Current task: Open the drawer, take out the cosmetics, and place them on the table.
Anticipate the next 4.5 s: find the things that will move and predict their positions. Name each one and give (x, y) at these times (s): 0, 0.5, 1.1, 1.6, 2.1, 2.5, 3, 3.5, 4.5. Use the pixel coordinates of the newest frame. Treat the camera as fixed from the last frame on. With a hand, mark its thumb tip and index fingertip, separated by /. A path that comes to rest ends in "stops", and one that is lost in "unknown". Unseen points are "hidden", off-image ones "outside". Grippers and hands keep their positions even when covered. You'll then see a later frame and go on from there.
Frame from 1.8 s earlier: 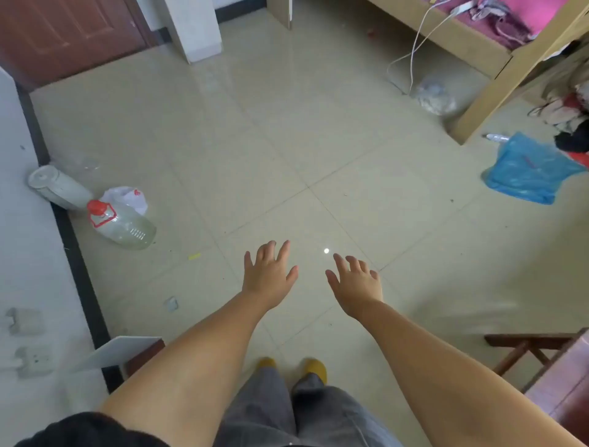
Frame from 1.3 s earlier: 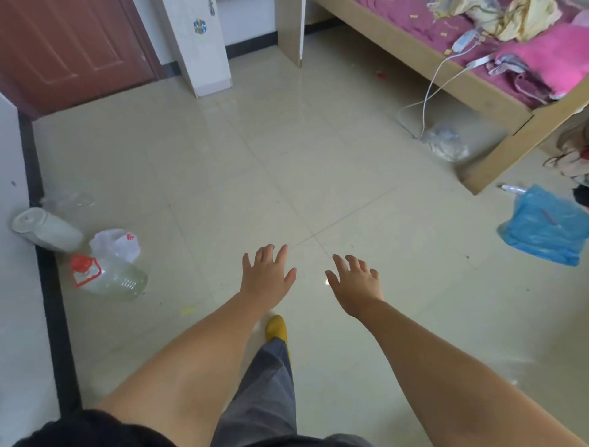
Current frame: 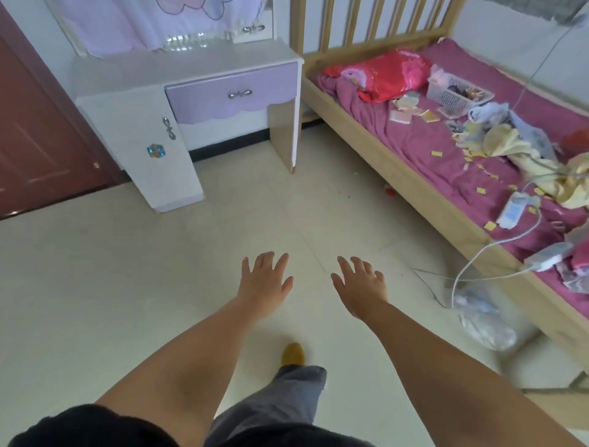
lilac-fronted drawer: (235, 93) (235, 93) (235, 93) (238, 91) (240, 95) (244, 98) (245, 101) (246, 107) (246, 98)
navy lipstick tube: hidden hidden hidden hidden hidden (284, 71) (284, 71) (284, 71) (295, 86)
left hand: (289, 274)/(284, 251) (293, 156)/(286, 144) (262, 103)/(257, 106) (231, 95)/(233, 101) (232, 100)/(235, 103) (238, 111)/(241, 114) (240, 117)/(244, 120) (247, 128)/(247, 130) (291, 100)/(288, 100)
right hand: (335, 273)/(340, 255) (326, 150)/(328, 143) (288, 94)/(289, 96) (251, 91)/(253, 99) (252, 97)/(249, 103) (259, 107)/(256, 113) (264, 113)/(260, 118) (261, 123)/(260, 126) (296, 95)/(295, 95)

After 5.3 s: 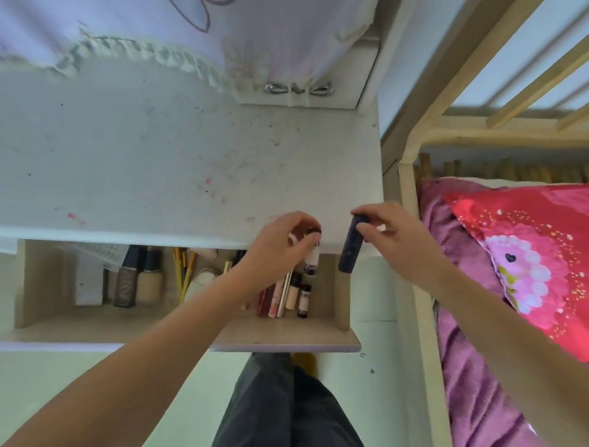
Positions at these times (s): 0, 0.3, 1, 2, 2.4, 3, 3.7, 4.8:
navy lipstick tube: (352, 244) (365, 177) (364, 170) stops
small pink tube with black ends: (312, 253) (340, 174) (348, 178) stops
small pink tube with black ends: (304, 300) (304, 300) (304, 300) (340, 236) (335, 171) stops
beige concealer with black cap: (293, 291) (293, 291) (293, 291) (297, 233) (313, 174) stops
silver makeup pen: (284, 294) (284, 294) (284, 294) (284, 294) (284, 294) (284, 294) (287, 295) (302, 163)
left hand: (317, 235)/(322, 226) (344, 155)/(343, 156) (313, 247)/(316, 248) (298, 224)/(298, 210) (317, 152)/(315, 153) (295, 216)/(298, 217) (279, 291)/(281, 280) (278, 163)/(279, 164)
right hand: (358, 224)/(349, 211) (366, 152)/(357, 152) (350, 234)/(337, 232) (341, 217)/(343, 215) (326, 148)/(333, 149) (356, 198)/(345, 205) (295, 274)/(297, 267) (315, 153)/(310, 153)

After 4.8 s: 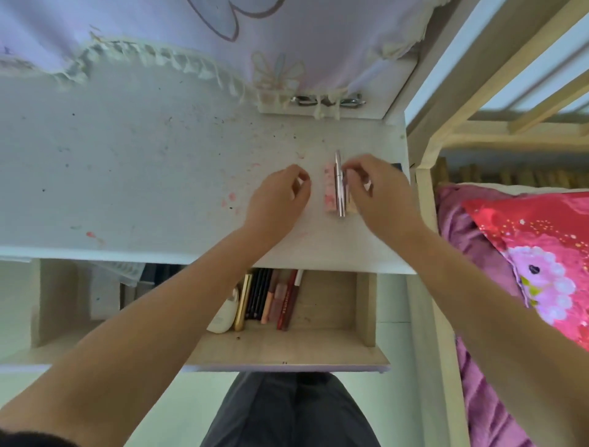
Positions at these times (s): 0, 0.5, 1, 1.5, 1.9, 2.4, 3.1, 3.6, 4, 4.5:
silver makeup pen: (340, 184) (339, 196) stops
brown lip gloss with silver cap: (291, 301) (291, 301) (298, 327) (297, 177) (319, 183) (316, 198) stops
red lip pencil: (285, 300) (281, 263) (277, 229) (274, 197) (302, 194) (307, 201) stops
mauve frosted lip tint: (277, 303) (277, 303) (277, 303) (277, 303) (277, 303) (277, 303) (279, 312) (292, 176) (307, 184) (302, 187)
slim peach lip gloss: (269, 300) (269, 300) (269, 300) (269, 300) (269, 300) (269, 300) (273, 236) (275, 189) (292, 194) (286, 200)
left hand: (308, 179)/(307, 178) (290, 280)/(294, 262) (299, 302)/(298, 290) (280, 149)/(275, 150) (303, 152)/(298, 151) (277, 316)/(283, 304) (275, 303)/(278, 282) (279, 154)/(278, 146) (292, 162)/(287, 152) (252, 307)/(258, 275)
right hand: (350, 171)/(343, 170) (307, 278)/(306, 258) (304, 298)/(304, 285) (290, 125)/(298, 126) (314, 138)/(320, 135) (301, 319)/(296, 303) (277, 314)/(280, 307) (291, 147)/(290, 147) (309, 155)/(310, 153) (292, 288)/(293, 262)

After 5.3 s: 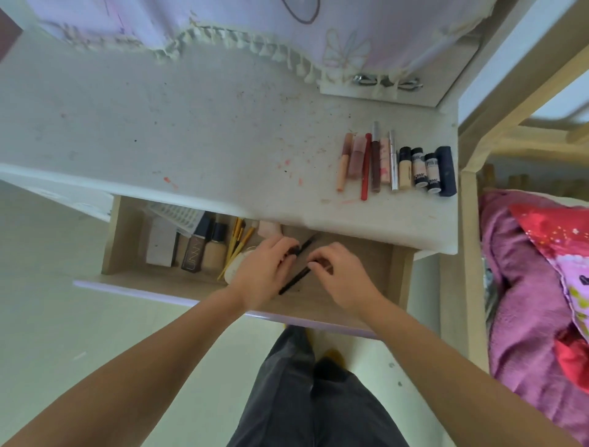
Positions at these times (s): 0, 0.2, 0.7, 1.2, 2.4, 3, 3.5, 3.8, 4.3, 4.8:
black makeup pencil: (298, 277) (339, 206) (334, 148) (306, 131) stops
black makeup pencil: (304, 245) (298, 196) (322, 155) stops
long black eyebrow pencil: hidden (287, 254) (287, 254) (287, 254) (304, 185) (313, 166) (301, 150) stops
black makeup pencil: hidden (280, 253) (280, 253) (280, 253) (271, 166) (298, 158) stops
gold mascara tube: (275, 264) (275, 264) (275, 264) (275, 264) (275, 264) (275, 264) (275, 264) (271, 276) (284, 176) (300, 152)
white oval bottle: (237, 266) (237, 266) (237, 266) (237, 266) (237, 266) (237, 266) (239, 247) (241, 232) (245, 201) (275, 136)
left hand: (294, 254)/(300, 245) (298, 172)/(303, 154) (328, 122)/(330, 118) (276, 249)/(281, 248) (282, 140)/(284, 132) (300, 134)/(299, 133) (254, 260)/(260, 253) (257, 264)/(262, 253) (232, 190)/(238, 176) (271, 113)/(273, 120)
right hand: (309, 262)/(306, 259) (345, 170)/(340, 175) (337, 112)/(339, 121) (302, 260)/(298, 260) (340, 149)/(331, 144) (337, 136)/(314, 128) (292, 267)/(282, 250) (287, 272)/(286, 267) (290, 140)/(292, 135) (292, 108)/(297, 110)

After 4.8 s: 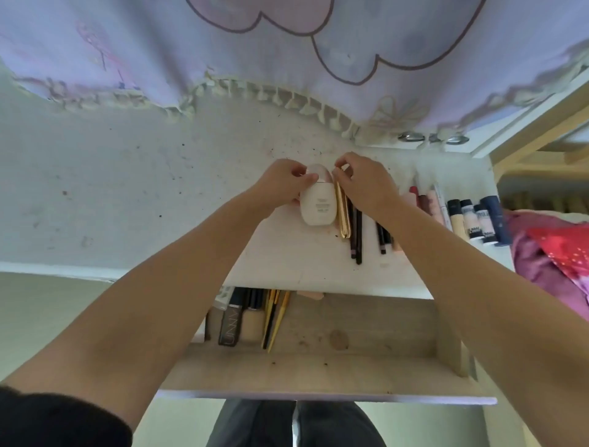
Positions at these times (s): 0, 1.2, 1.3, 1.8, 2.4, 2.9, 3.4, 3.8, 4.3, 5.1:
flat peach cosmetic tube: (310, 296) (309, 286) (314, 289) (335, 342) (314, 141) stops
yellow brush with orange bristles: (279, 319) (287, 288) (290, 290) (267, 328) (296, 170) (291, 204) stops
yellow brush with brown bristles: (270, 312) (270, 312) (270, 312) (270, 312) (270, 312) (270, 312) (307, 296) (315, 346) (282, 188) (284, 196)
small black makeup brush: (271, 323) (271, 323) (271, 323) (271, 323) (271, 323) (271, 323) (289, 295) (287, 329) (256, 200) (262, 203)
left hand: (314, 174)/(311, 178) (276, 308)/(274, 293) (272, 310)/(274, 299) (266, 333)/(264, 335) (298, 182)/(288, 178) (274, 291)/(274, 295) (282, 304)/(279, 297) (292, 333)/(288, 325) (254, 179)/(253, 183) (242, 330)/(246, 332)
right hand: (335, 167)/(336, 165) (309, 286)/(313, 287) (315, 289)/(317, 286) (348, 355)/(346, 357) (331, 144)/(331, 149) (305, 267)/(295, 264) (296, 301)/(299, 308) (315, 351)/(313, 347) (277, 171)/(288, 154) (275, 328)/(271, 323)

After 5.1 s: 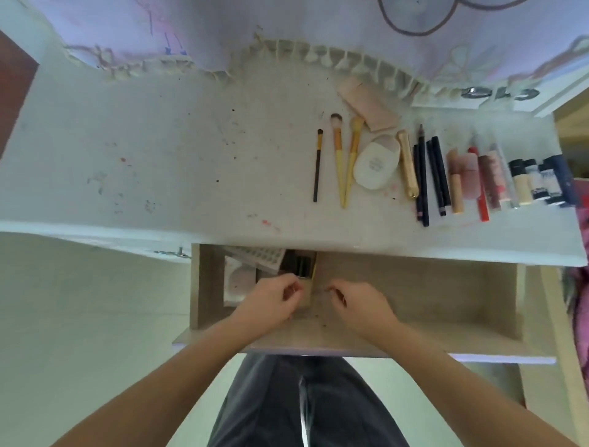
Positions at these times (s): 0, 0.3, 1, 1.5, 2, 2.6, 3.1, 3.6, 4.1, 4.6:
thin yellow makeup brush: (314, 270) (317, 267) (376, 316) (330, 179) (328, 164) (328, 164) (328, 164) (328, 164) (328, 164) hidden
beige foundation bottle with round black cap: (303, 278) (306, 270) (326, 293) (304, 268) (311, 71) (330, 69) stops
dark square NARS foundation bottle: (288, 263) (288, 263) (288, 263) (288, 263) (288, 263) (288, 263) (284, 281) (317, 298) (307, 190) (294, 99)
clear false eyelash tray: (256, 258) (256, 258) (256, 258) (256, 258) (256, 258) (256, 258) (255, 254) (253, 279) (191, 176) (243, 76)
left hand: (301, 291)/(304, 293) (299, 283)/(293, 270) (316, 297)/(313, 286) (306, 283)/(308, 254) (313, 81)/(315, 80) (295, 136)/(299, 120) (265, 258)/(267, 265) (261, 291)/(261, 289) (170, 197)/(184, 204) (230, 84)/(231, 101)
right hand: (330, 290)/(323, 287) (317, 253)/(323, 260) (353, 276)/(353, 268) (329, 133)/(329, 127) (358, 137)/(357, 123) (329, 205)/(320, 198) (274, 275)/(291, 271) (309, 295)/(314, 296) (294, 180)/(317, 143) (284, 94)/(298, 81)

